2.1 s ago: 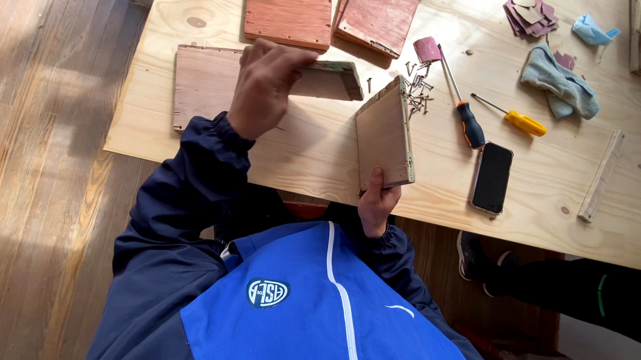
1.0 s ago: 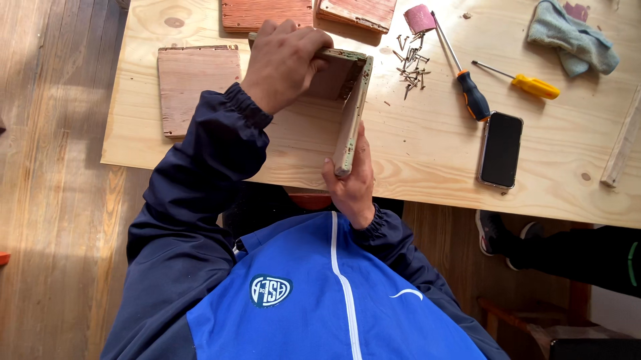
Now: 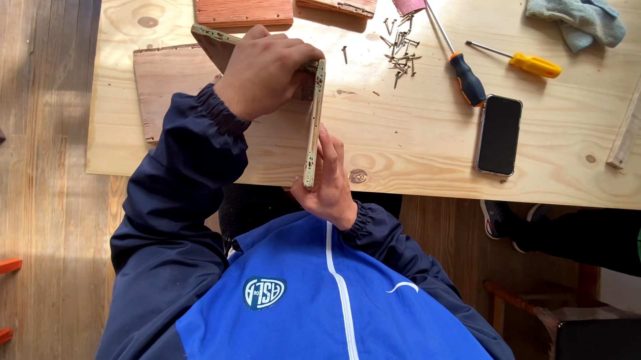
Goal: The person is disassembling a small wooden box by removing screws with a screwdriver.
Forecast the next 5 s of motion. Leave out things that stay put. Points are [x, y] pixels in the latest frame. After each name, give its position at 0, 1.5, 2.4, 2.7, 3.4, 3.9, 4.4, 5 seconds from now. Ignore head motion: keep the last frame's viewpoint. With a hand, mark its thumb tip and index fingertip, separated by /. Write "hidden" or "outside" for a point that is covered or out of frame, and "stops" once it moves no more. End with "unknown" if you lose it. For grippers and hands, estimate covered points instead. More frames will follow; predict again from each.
small metal screw: [345, 54] [345, 54] [345, 54] [345, 54] [345, 54] [347, 55] [339, 69] [337, 76]
left hand: [308, 78]/[318, 61] [310, 76]/[313, 65] [322, 59]/[312, 68] [319, 58]/[304, 72] [320, 55]/[308, 68] [320, 52]/[308, 64] [335, 64]/[318, 72] [333, 66]/[322, 71]
right hand: [302, 176]/[322, 131] [295, 177]/[317, 131] [288, 178]/[319, 132] [308, 186]/[325, 128] [365, 77]/[370, 66] [353, 52]/[352, 56] [339, 71]/[338, 64] [343, 79]/[345, 78]

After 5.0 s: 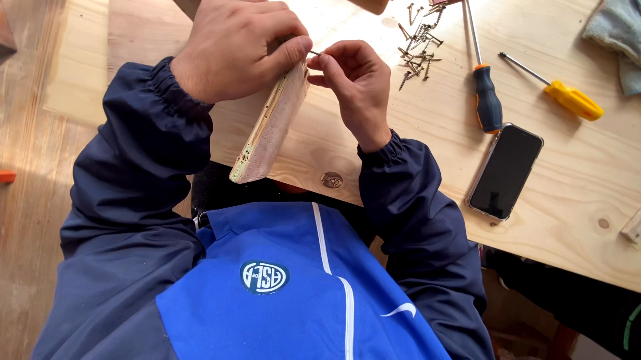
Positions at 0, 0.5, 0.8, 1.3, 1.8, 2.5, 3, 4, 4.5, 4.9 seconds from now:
plywood panel with green-flecked edge: [194, 8] [180, 6] [176, 4] [183, 10] stops
plywood panel with drilled edge: [274, 120] [267, 119] [264, 116] [264, 111] [267, 109] [268, 110] [267, 110] [269, 109] [270, 107] [265, 106]
small metal screw: [314, 53] [303, 58] [299, 56] [288, 59] hidden hidden hidden hidden [301, 58] [301, 58]
black and orange screwdriver: [481, 67] [481, 67] [481, 67] [481, 67] [481, 67] [481, 67] [481, 67] [481, 67] [473, 57] [498, 61]
left hand: [307, 40]/[298, 43] [298, 32]/[291, 37] [298, 33]/[290, 39] [282, 30]/[290, 46] [300, 49]/[279, 41] [297, 47]/[282, 42] [298, 46]/[283, 40] [303, 49]/[285, 41] [299, 44]/[285, 40] [295, 40]/[295, 35]
right hand: [322, 58]/[324, 57] [308, 63]/[313, 63] [306, 62]/[310, 61] [304, 60]/[309, 68] [312, 48]/[312, 71] [309, 59]/[308, 85] [313, 70]/[310, 77] [311, 50]/[309, 76] [456, 88]/[489, 72] [494, 104]/[515, 83]

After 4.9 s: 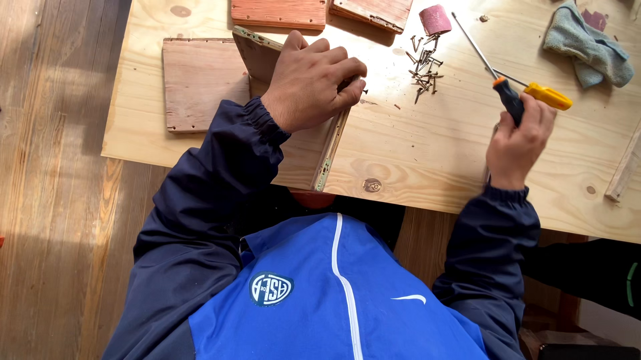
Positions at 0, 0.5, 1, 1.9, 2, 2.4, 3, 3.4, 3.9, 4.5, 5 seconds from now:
black and orange screwdriver: [499, 81] [466, 132] [452, 130] [454, 127] [454, 126] [456, 124] [454, 125] [451, 128] stops
left hand: [363, 79]/[358, 75] [358, 75]/[350, 85] stops
right hand: [505, 114]/[521, 97] [488, 152]/[496, 135] [473, 147]/[480, 132] [489, 149]/[505, 138] [488, 147]/[503, 138] [500, 142]/[499, 129] [497, 150]/[503, 130] [515, 141]/[494, 141] [509, 141]/[494, 142] [501, 141]/[488, 145] [493, 141]/[490, 138]

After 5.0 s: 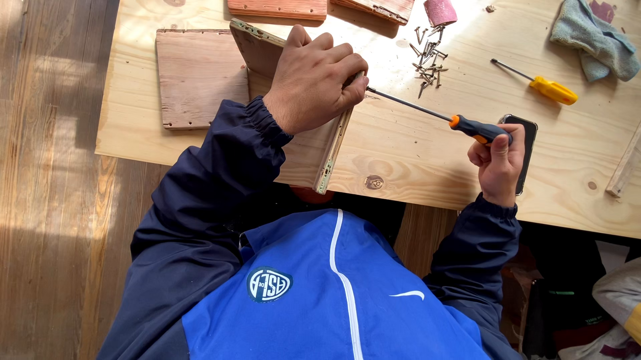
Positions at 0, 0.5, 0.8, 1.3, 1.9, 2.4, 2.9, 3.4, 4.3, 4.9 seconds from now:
right hand: [501, 137]/[497, 134] [489, 135]/[496, 127] [500, 130]/[489, 142] [504, 128]/[491, 143] [508, 138]/[491, 139] [499, 134]/[496, 123] [500, 135]/[509, 123] [509, 120]/[499, 130] [498, 127]/[507, 114] [500, 127]/[504, 117]

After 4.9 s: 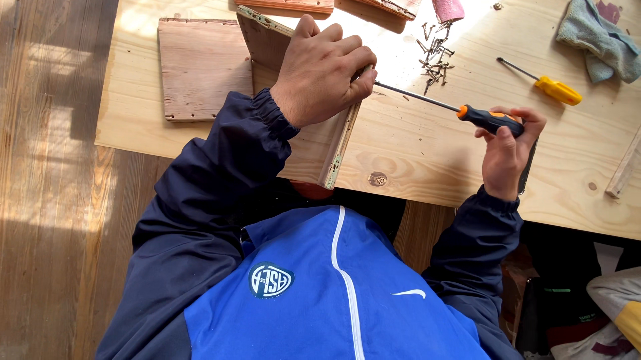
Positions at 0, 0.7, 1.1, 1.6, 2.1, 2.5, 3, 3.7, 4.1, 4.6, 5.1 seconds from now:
right hand: [507, 126]/[511, 116] [494, 131]/[520, 115] [516, 119]/[503, 132] [510, 133]/[500, 124] [506, 131]/[506, 116] [501, 130]/[519, 119] [509, 125]/[510, 117] [499, 125]/[518, 113] [506, 122]/[500, 117] [501, 128]/[516, 114] [505, 129]/[531, 115]

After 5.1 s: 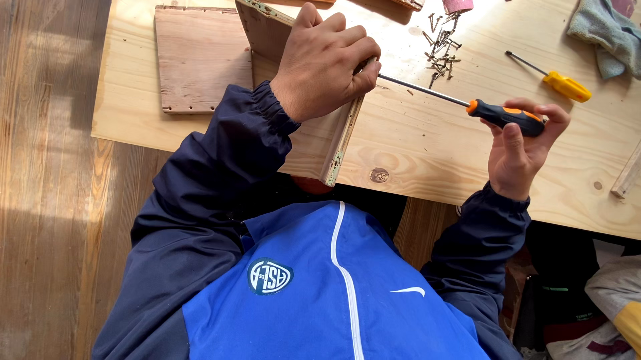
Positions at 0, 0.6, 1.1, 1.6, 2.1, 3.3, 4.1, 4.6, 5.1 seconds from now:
right hand: [511, 126]/[539, 112] [509, 127]/[539, 115] [530, 118]/[521, 117] [518, 129]/[518, 114] [498, 128]/[514, 116] [470, 117]/[499, 103] [470, 116]/[488, 115] [461, 115]/[496, 106] [465, 114]/[502, 99]

